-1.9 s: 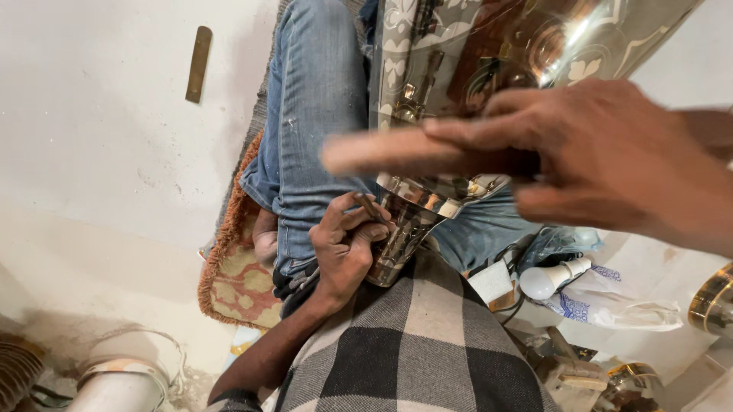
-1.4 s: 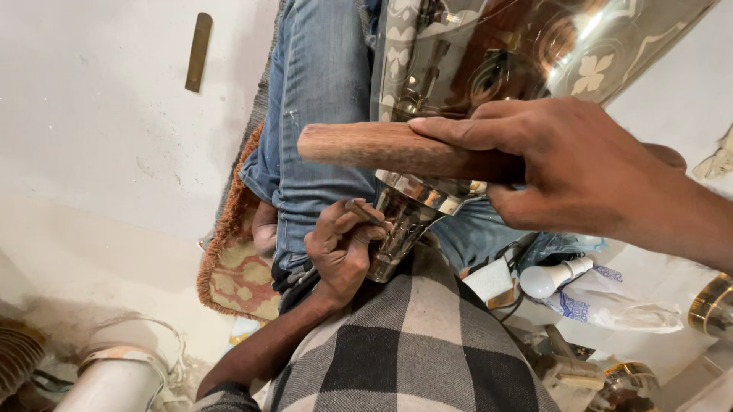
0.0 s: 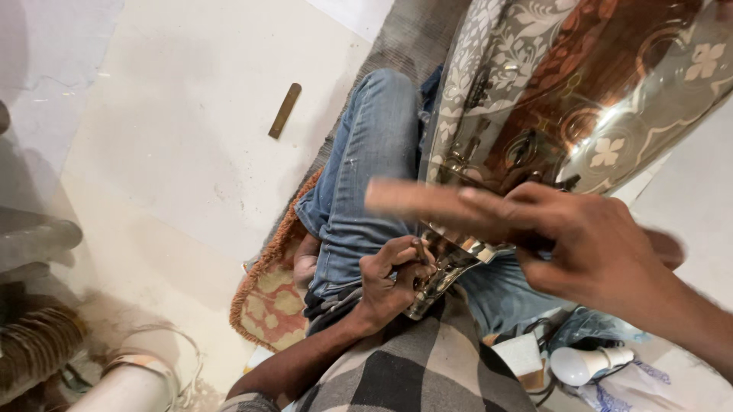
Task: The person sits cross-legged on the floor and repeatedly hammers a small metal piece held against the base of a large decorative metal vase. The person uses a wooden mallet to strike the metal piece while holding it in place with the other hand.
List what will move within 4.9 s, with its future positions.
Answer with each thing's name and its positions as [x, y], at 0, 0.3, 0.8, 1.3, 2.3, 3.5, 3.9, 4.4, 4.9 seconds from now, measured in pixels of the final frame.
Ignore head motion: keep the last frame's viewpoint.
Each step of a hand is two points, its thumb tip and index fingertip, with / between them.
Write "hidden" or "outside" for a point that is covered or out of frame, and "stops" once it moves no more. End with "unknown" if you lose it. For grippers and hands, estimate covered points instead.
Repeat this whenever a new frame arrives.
wooden mallet stick: [515, 220] [489, 216] [495, 225] [555, 249] [506, 360] [572, 247] [539, 256] [477, 311] [507, 376]
small metal chisel: [423, 254] [427, 255] [431, 254] [446, 264] [469, 285] [414, 264] [447, 259] [458, 298] [458, 314]
left hand: [419, 259]/[421, 239] [423, 259]/[426, 241] [425, 262]/[434, 243] [434, 273]/[457, 255] [455, 277]/[489, 284] [413, 258]/[408, 236] [444, 272]/[465, 244] [437, 282]/[479, 296] [441, 286]/[475, 309]
right hand: [532, 251]/[471, 198] [534, 264]/[483, 202] [539, 273]/[503, 223] [543, 317]/[540, 260] [486, 371]/[517, 354] [558, 283]/[497, 222] [508, 298]/[512, 278] [457, 332]/[475, 328] [474, 343]/[485, 342]

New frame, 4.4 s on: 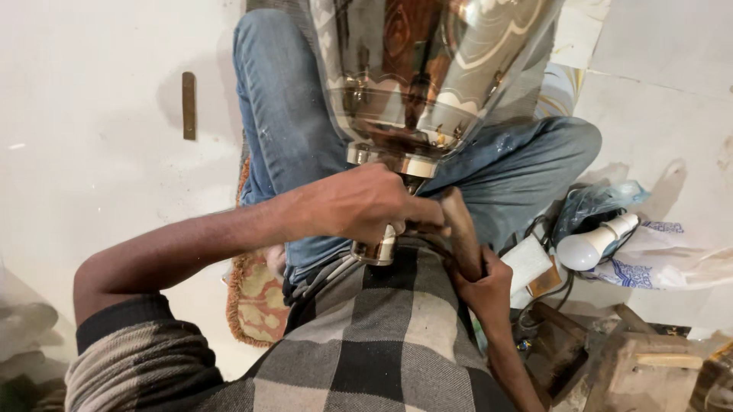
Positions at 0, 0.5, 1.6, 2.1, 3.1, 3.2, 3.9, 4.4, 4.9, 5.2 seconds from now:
wooden mallet stick: [462, 235] [509, 286] [430, 168] [447, 145] [474, 202] [502, 204] [487, 277] [474, 294] [464, 287] [492, 295]
small metal chisel: [421, 228] [427, 244] [377, 207] [381, 203] [416, 204] [423, 210] [442, 257] [428, 257] [417, 259] [428, 209]
left hand: [395, 221]/[441, 218] [401, 223]/[442, 232] [375, 206]/[365, 190] [373, 205]/[376, 189] [381, 225]/[420, 195] [382, 225]/[427, 200] [403, 232]/[436, 242] [406, 239]/[430, 256] [388, 235]/[418, 256] [406, 210]/[433, 209]
right hand: [448, 262]/[466, 251] [467, 267]/[478, 262] [468, 209]/[461, 173] [494, 178]/[488, 162] [487, 238]/[488, 224] [488, 238]/[490, 231] [468, 277]/[477, 274] [461, 276]/[478, 268] [459, 278]/[476, 275] [461, 273]/[473, 270]

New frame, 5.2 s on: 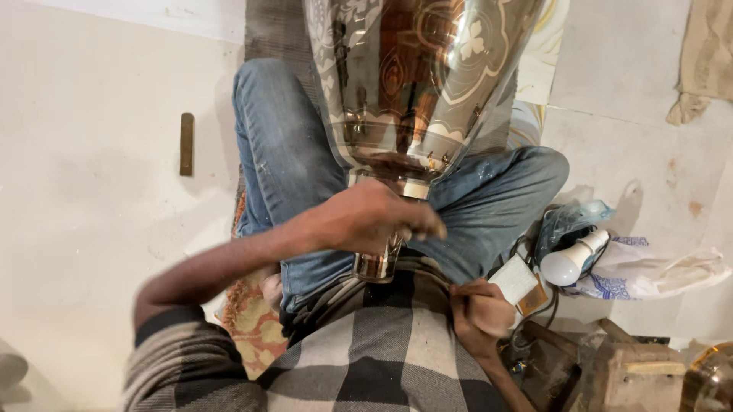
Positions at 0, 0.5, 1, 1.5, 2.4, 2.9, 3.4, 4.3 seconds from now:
wooden mallet stick: [487, 311] [479, 207] [420, 199] [459, 195] [441, 215] [499, 253] [476, 260] [390, 172]
small metal chisel: [424, 229] [369, 235] [368, 237] hidden hidden [420, 245] [379, 205] [363, 231]
left hand: [403, 231]/[428, 228] [372, 238]/[363, 220] [367, 238]/[356, 229] [374, 237]/[366, 228] [382, 256]/[401, 223] [399, 257]/[428, 235] [378, 216]/[396, 205] [365, 237]/[361, 220]
right hand: [455, 292]/[466, 288] [453, 241]/[457, 227] [444, 217]/[413, 186] [459, 209]/[407, 184] [491, 240]/[479, 195] [481, 288]/[491, 258] [466, 292]/[486, 258] [454, 189]/[415, 152]

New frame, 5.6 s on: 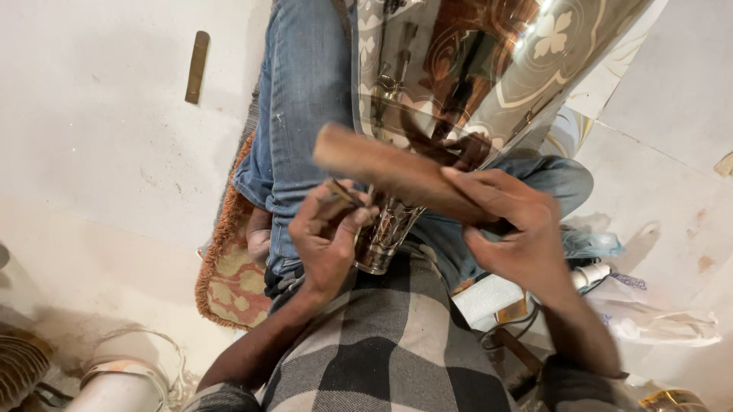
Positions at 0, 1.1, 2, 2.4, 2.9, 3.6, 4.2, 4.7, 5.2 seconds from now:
wooden mallet stick: [418, 181] [513, 231] [516, 182] [518, 187] [456, 194] [464, 198] [476, 219] [470, 222] [525, 201]
small metal chisel: [348, 196] [371, 225] [385, 167] [386, 179] [273, 107] [424, 194] [441, 200] [446, 210] [429, 192]
left hand: [362, 208]/[356, 191] [384, 201]/[390, 201] [395, 180]/[391, 153] [397, 195]/[394, 170] [296, 122]/[282, 92] [415, 195]/[437, 181] [399, 200]/[453, 191] [406, 213]/[462, 208] [393, 212]/[430, 183]
right hand: [474, 223]/[454, 175] [522, 228]/[481, 215] [478, 220]/[521, 176] [471, 218]/[486, 190] [434, 229]/[442, 208] [437, 241]/[449, 220] [448, 254]/[463, 234] [455, 258]/[487, 226] [529, 252]/[564, 208]

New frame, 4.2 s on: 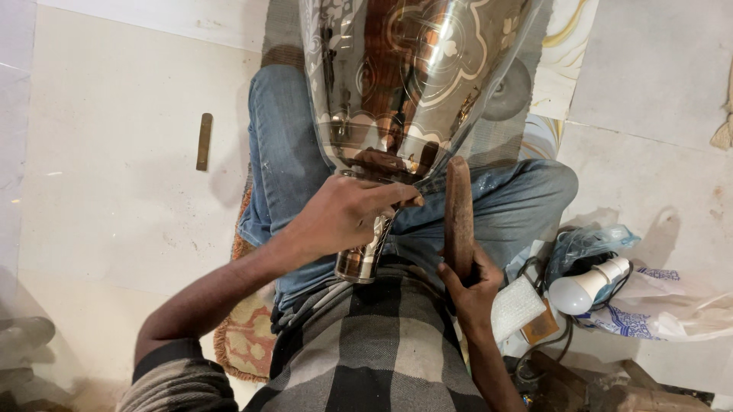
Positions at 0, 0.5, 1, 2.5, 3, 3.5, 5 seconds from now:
wooden mallet stick: [459, 224] [454, 229] [479, 187] [473, 186] [455, 224] [495, 275] [565, 113]
small metal chisel: [407, 203] [410, 209] [397, 200] hidden [400, 211] [410, 224] [344, 175]
left hand: [371, 210]/[413, 192] [376, 219]/[422, 204] [369, 224]/[395, 190] [365, 203]/[372, 195] [365, 210]/[405, 203] [374, 203]/[420, 214] [356, 183]/[357, 167]
right hand: [440, 263]/[451, 241] [448, 267]/[471, 229] [500, 237]/[511, 184] [490, 198]/[446, 172] [450, 262]/[472, 226] [468, 283]/[484, 267] [474, 176]/[497, 128]

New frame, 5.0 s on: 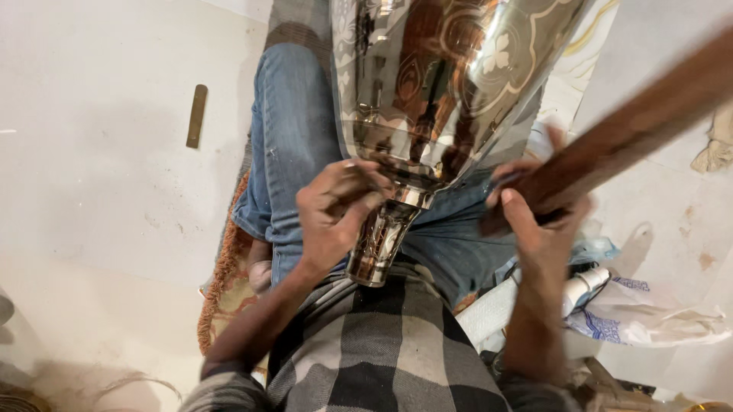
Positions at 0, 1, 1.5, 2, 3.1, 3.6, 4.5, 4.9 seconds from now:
wooden mallet stick: [607, 143] [463, 273] [462, 295] [471, 319] [494, 299] [526, 257] [498, 181] [468, 176]
small metal chisel: [369, 180] [430, 240] [420, 252] [413, 254] [411, 236] [406, 216] [406, 206] [406, 202]
left hand: [379, 188]/[385, 173] [414, 233]/[426, 234] [404, 233]/[415, 243] [397, 238]/[409, 251] [395, 229]/[421, 239] [380, 205]/[419, 211] [374, 202]/[382, 186] [373, 209]/[412, 190]
right hand: [502, 193]/[533, 148] [445, 286]/[450, 283] [453, 286]/[463, 287] [447, 292]/[462, 289] [455, 277]/[463, 270] [480, 263]/[490, 255] [511, 207]/[507, 176] [462, 216]/[468, 202]

